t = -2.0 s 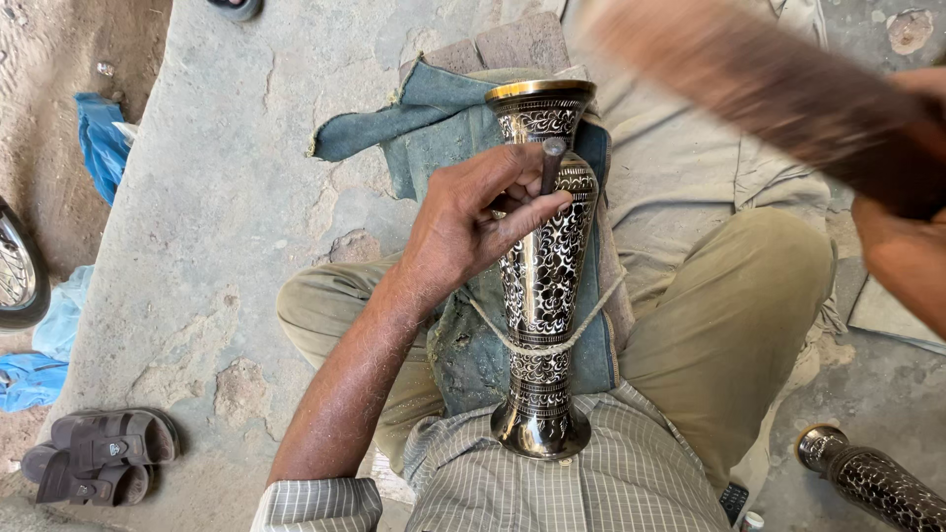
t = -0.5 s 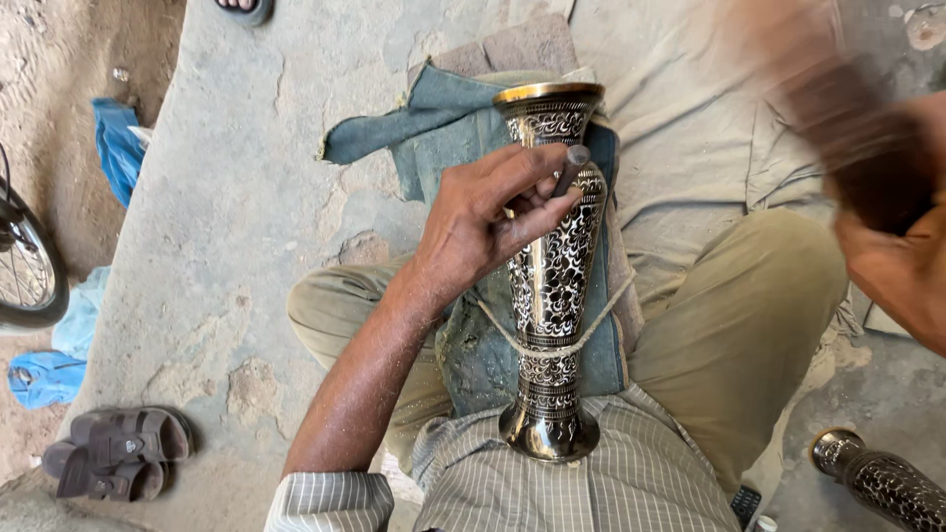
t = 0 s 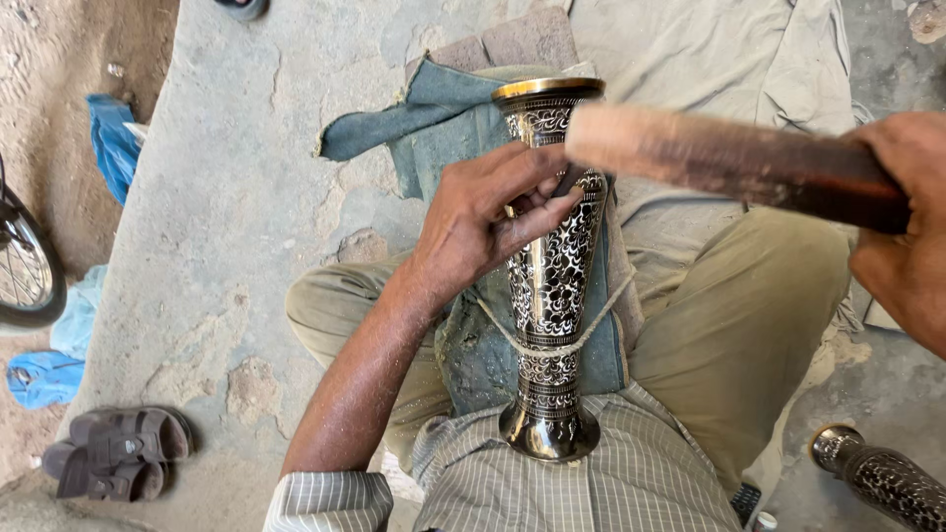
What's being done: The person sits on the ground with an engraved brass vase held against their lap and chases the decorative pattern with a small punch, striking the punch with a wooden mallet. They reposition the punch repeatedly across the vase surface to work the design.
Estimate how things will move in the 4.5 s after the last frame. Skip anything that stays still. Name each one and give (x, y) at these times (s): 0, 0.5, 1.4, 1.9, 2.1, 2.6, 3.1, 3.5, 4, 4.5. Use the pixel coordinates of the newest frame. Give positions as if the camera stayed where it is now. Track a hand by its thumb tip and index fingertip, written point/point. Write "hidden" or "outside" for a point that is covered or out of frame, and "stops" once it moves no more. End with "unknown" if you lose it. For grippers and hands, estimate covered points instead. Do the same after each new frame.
wooden mallet stick: (746, 163) (715, 166) (756, 185) (774, 171) (781, 173) (752, 201) (721, 213) (720, 234) (733, 222) (576, 365)
small metal punch: (566, 179) (558, 194) (565, 225) (571, 223) (573, 221) (578, 222) (578, 224) (573, 244) (588, 229) (507, 390)
left hand: (573, 202)/(573, 150) (570, 237)/(561, 183) (578, 249)/(568, 211) (578, 244)/(575, 205) (579, 245)/(576, 204) (578, 244)/(579, 206) (580, 245)/(581, 207) (584, 249)/(580, 223) (598, 250)/(599, 210) (509, 372)/(509, 347)
right hand: (851, 200)/(852, 151) (801, 244)/(806, 213) (822, 247)/(832, 199) (827, 260)/(822, 204) (802, 244)/(817, 178) (841, 270)/(812, 214) (806, 257)/(806, 237) (841, 276)/(826, 228) (806, 276)/(816, 237) (609, 402)/(615, 360)

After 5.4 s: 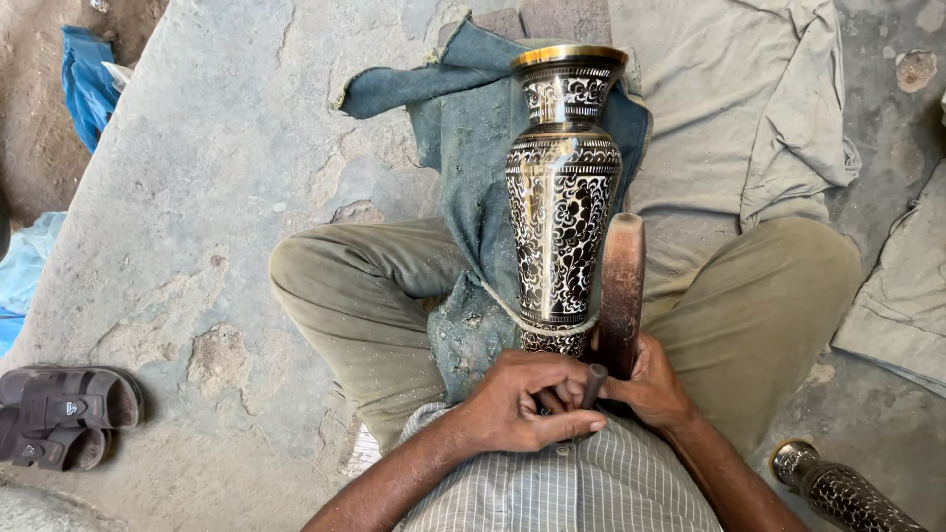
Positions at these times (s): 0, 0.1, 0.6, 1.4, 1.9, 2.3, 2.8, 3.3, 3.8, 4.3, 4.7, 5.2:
wooden mallet stick: (621, 296) (635, 302) (698, 309) (863, 237) (794, 268) (886, 248) (783, 267) (823, 279) (810, 278) outside outside (692, 239)
small metal punch: (590, 392) (604, 392) (539, 268) (607, 182) (601, 191) (605, 193) (595, 200) (605, 200) (609, 204) (610, 167) (613, 182) (510, 83)
engraved brass vase: (560, 236) (565, 237) (568, 251) stops
left hand: (599, 426)/(597, 390) (609, 430)/(608, 391) (557, 298)/(552, 295) (589, 219)/(607, 161) (587, 221)/(606, 166) (585, 221)/(608, 167) (583, 227)/(612, 179) (584, 228)/(614, 183) (584, 229)/(617, 187) (596, 208)/(613, 147) (592, 212)/(610, 161) (529, 86)/(514, 62)
right hand: (596, 388)/(596, 353) (596, 381)/(605, 346) (634, 358)/(657, 341) (828, 340)/(867, 280) (830, 327)/(862, 269) (841, 342)/(870, 291) (814, 331)/(861, 283) (859, 352)/(897, 324) (813, 338)/(874, 305) (892, 323)/(933, 344) (860, 298)/(884, 274) (639, 290)/(645, 259)

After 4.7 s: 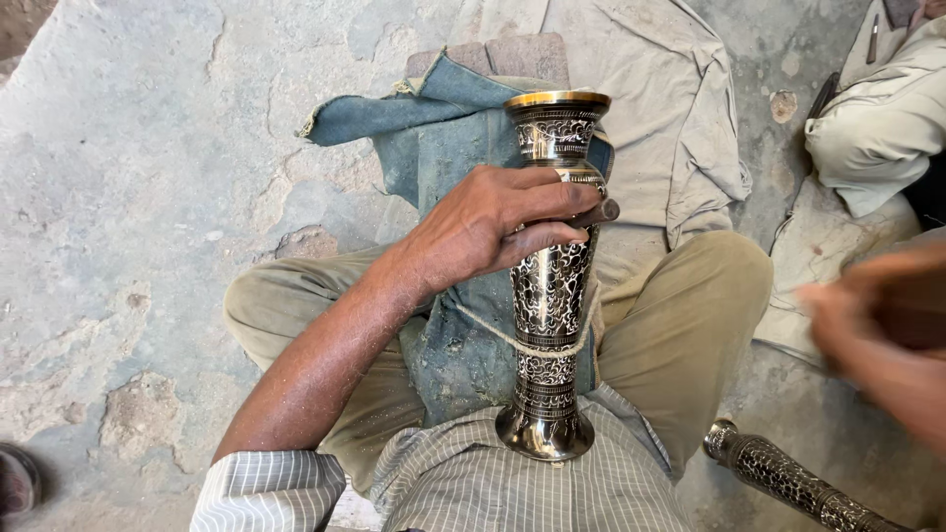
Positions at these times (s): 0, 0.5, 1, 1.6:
wooden mallet stick: (909, 307) (645, 257) (657, 286) (692, 219)
small metal punch: (594, 214) (486, 118) (564, 172) hidden
left hand: (576, 241)/(590, 196) (506, 122)/(488, 98) (572, 203)/(555, 177) (543, 227)/(517, 204)
right hand: (785, 304)/(800, 284) (603, 304)/(606, 276) (624, 321)/(624, 291) (816, 240)/(808, 191)

